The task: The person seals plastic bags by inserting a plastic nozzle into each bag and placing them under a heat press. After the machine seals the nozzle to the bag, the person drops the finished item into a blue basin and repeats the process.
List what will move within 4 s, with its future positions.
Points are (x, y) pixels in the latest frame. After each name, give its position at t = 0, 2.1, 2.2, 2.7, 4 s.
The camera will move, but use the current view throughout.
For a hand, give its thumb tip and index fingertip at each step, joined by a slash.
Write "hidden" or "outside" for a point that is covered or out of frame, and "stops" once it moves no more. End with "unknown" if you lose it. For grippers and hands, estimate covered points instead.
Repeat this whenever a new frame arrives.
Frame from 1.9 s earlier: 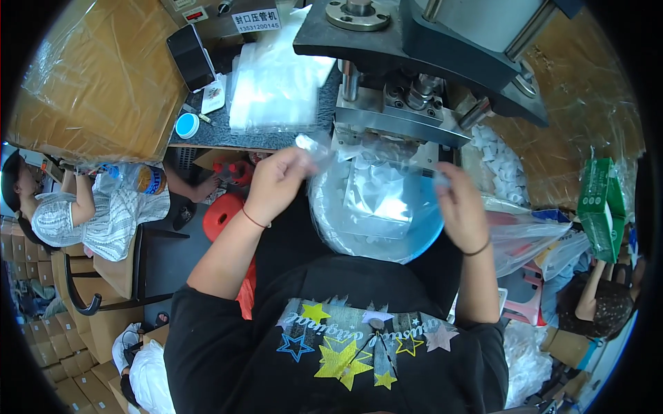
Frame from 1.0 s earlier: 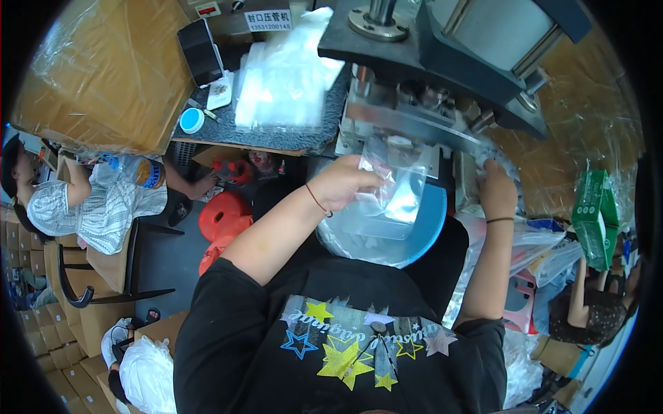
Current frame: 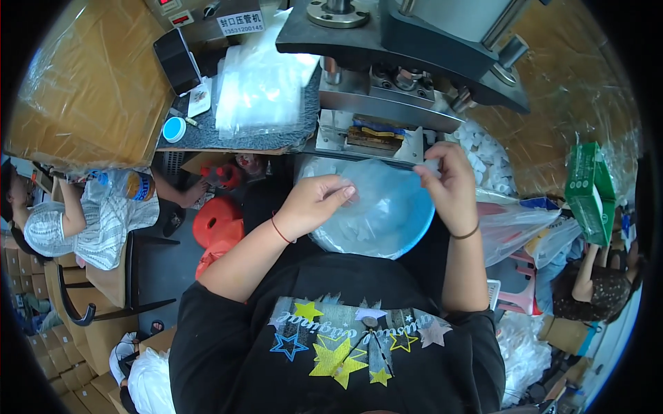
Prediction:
clear plastic pouch: hidden (373, 188) (380, 201) (375, 176) hidden
white plastic nozzle: hidden (410, 166) (394, 165) (380, 130) hidden
left hand: (351, 190)/(352, 199) (352, 197)/(352, 197) (368, 208)/(369, 211) (368, 176)/(376, 172) (357, 205)/(359, 204)
right hand: (418, 172)/(431, 155) (413, 164)/(413, 166) (402, 162)/(404, 164) (464, 165)/(466, 149) (429, 191)/(432, 181)

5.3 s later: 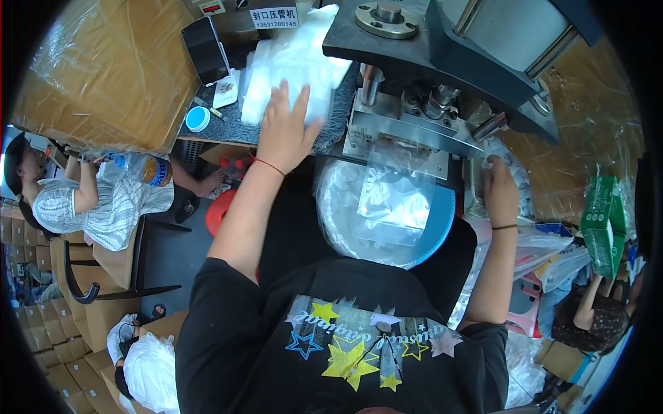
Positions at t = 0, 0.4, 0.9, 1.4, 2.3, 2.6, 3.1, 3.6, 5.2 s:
clear plastic pouch: (290, 98) (369, 173) (412, 239) (392, 191) hidden hidden hidden hidden hidden
clear plastic pouch: hidden hidden hidden hidden (408, 234) (405, 195) (394, 190) hidden hidden
white plastic nozzle: hidden hidden hidden hidden (433, 198) (416, 152) hidden hidden hidden
clear plastic pouch: hidden hidden hidden hidden hidden hidden (293, 106) (390, 202) hidden
left hand: (317, 121)/(305, 96) (342, 186)/(342, 183) (406, 232)/(411, 239) (361, 143)/(357, 135) (399, 223)/(405, 231) (396, 202)/(404, 199) (314, 135)/(308, 107) (371, 206)/(373, 204) (371, 203)/(371, 203)
right hand: (489, 174)/(492, 162) (448, 189)/(449, 180) (451, 194)/(442, 185) (485, 171)/(484, 159) (433, 197)/(432, 190) (489, 170)/(491, 155) (496, 178)/(499, 166) (428, 179)/(428, 172) (464, 191)/(470, 187)

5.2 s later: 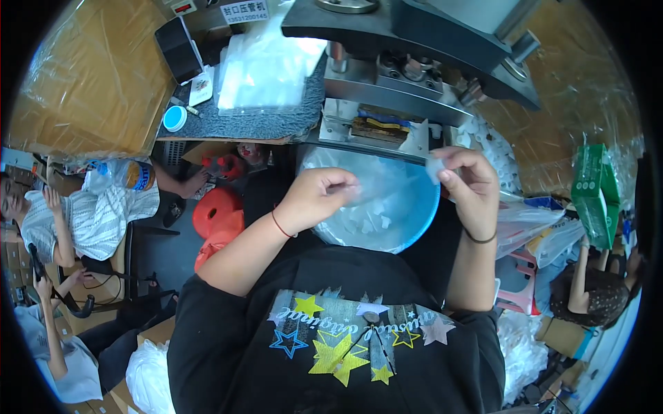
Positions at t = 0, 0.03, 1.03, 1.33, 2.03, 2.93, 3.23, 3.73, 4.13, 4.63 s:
clear plastic pouch: (381, 186) (384, 187) (396, 219) (376, 171) (378, 171) hidden hidden hidden hidden hidden
white plastic nozzle: (435, 169) (429, 170) (422, 177) (384, 123) hidden hidden hidden hidden hidden hidden
clear plastic pouch: hidden hidden hidden hidden (262, 85) (394, 223) (379, 171) (376, 175) hidden hidden
white plastic nozzle: hidden hidden hidden hidden hidden (418, 180) (385, 122) hidden hidden hidden
clear plastic pouch: hidden hidden hidden hidden hidden hidden hidden (280, 116) (371, 174) (395, 209)
white plastic nozzle: hidden hidden hidden hidden hidden hidden hidden hidden (421, 151) (421, 167)
left hand: (353, 188)/(354, 187) (359, 192)/(359, 192) (389, 218)/(396, 220) (371, 168)/(378, 162) (290, 103)/(275, 78) (389, 224)/(396, 229) (376, 177)/(383, 173) (293, 136)/(297, 110) (347, 183)/(347, 181) (391, 211)/(396, 216)
right hand: (449, 169)/(454, 164) (440, 173)/(445, 166) (456, 166)/(456, 143) (468, 157)/(469, 138) (478, 155)/(481, 144) (424, 171)/(422, 167) (476, 162)/(478, 150) (488, 155)/(489, 153) (408, 160)/(415, 153) (425, 170)/(430, 167)

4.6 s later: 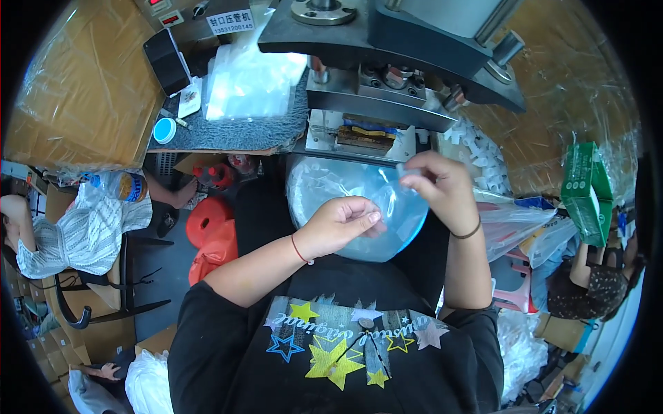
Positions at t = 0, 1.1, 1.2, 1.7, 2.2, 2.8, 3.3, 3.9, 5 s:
clear plastic pouch: (381, 215) (361, 182) (361, 182) hidden hidden hidden hidden hidden hidden
clear plastic pouch: hidden (269, 127) (263, 138) (374, 207) (391, 229) (356, 190) (356, 190) hidden hidden
white plastic nozzle: hidden hidden hidden (386, 172) (417, 193) hidden hidden hidden hidden
clear plastic pouch: hidden hidden hidden hidden hidden hidden (316, 154) (382, 224) (352, 177)
white plastic nozzle: hidden hidden hidden hidden hidden (453, 178) (411, 173) (397, 182) hidden
left hand: (377, 217)/(382, 222) (277, 147)/(281, 123) (272, 154)/(277, 137) (359, 211)/(363, 212) (382, 227)/(388, 232) (322, 140)/(317, 134) (288, 164)/(290, 161) (374, 224)/(378, 228) (291, 168)/(290, 162)
right hand: (409, 176)/(415, 173) (457, 160)/(451, 142) (464, 157)/(464, 140) (404, 172)/(405, 168) (418, 183)/(419, 181) (451, 183)/(453, 177) (412, 184)/(420, 171) (412, 179)/(405, 169) (419, 181)/(418, 175)

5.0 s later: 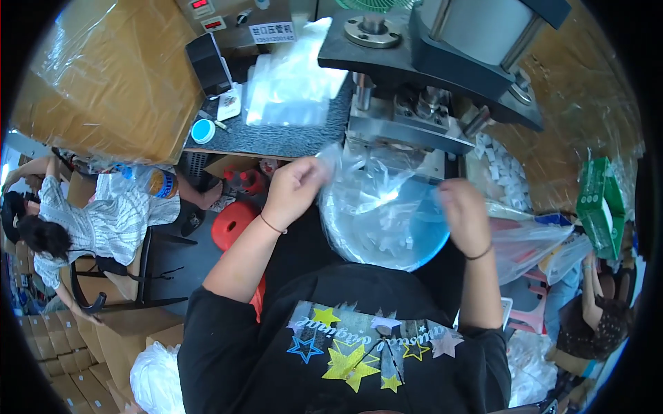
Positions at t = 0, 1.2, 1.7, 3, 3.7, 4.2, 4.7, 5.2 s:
large clear plastic liner bag: (369, 224) (370, 225) (366, 219) (366, 209) stops
clear plastic pouch: (347, 176) (395, 181) (395, 181) hidden hidden hidden hidden hidden
clear plastic pouch: hidden hidden (298, 145) (413, 238) (397, 195) (397, 195) hidden hidden
clear plastic pouch: hidden hidden hidden hidden (289, 104) (381, 193) (414, 231) (394, 199)
white plastic nozzle: hidden hidden hidden hidden (487, 167) (444, 199) (437, 194) hidden
left hand: (327, 177)/(326, 171) (351, 150)/(341, 133) (302, 164)/(308, 146) (401, 241)/(408, 244) (315, 127)/(308, 105) (350, 195)/(352, 196) (399, 237)/(407, 232) (364, 157)/(354, 143)
right hand: (447, 195)/(447, 190) (449, 231)/(455, 219) (402, 260)/(406, 253) (444, 192)/(437, 188) (488, 172)/(493, 165) (444, 199)/(450, 191) (454, 184)/(451, 177) (480, 168)/(483, 154)

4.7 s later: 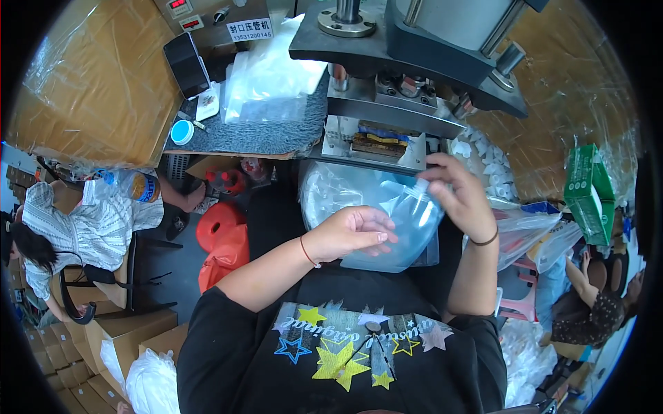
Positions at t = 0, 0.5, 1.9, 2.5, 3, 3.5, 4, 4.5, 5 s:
large clear plastic liner bag: (337, 195) (337, 195) (337, 195) (337, 195) (337, 195) (351, 198) (332, 210) (353, 223) (390, 235)
clear plastic pouch: (398, 225) (376, 192) hidden hidden hidden hidden hidden hidden hidden
clear plastic pouch: hidden hidden (391, 204) (381, 191) (389, 188) hidden hidden hidden hidden
left hand: (383, 231)/(391, 226) (345, 151)/(334, 137) (379, 218)/(386, 215) (378, 186)/(386, 182) (380, 217)/(373, 200) (313, 203)/(314, 203) (324, 196)/(325, 197) (381, 231)/(385, 236) (336, 221)/(339, 210)
right hand: (438, 175)/(434, 169) (464, 159)/(466, 145) (467, 156)/(466, 152) (472, 160)/(471, 155) (429, 218)/(430, 209) (370, 227)/(365, 210) (447, 187)/(452, 180) (445, 202)/(451, 195) (464, 229)/(464, 228)

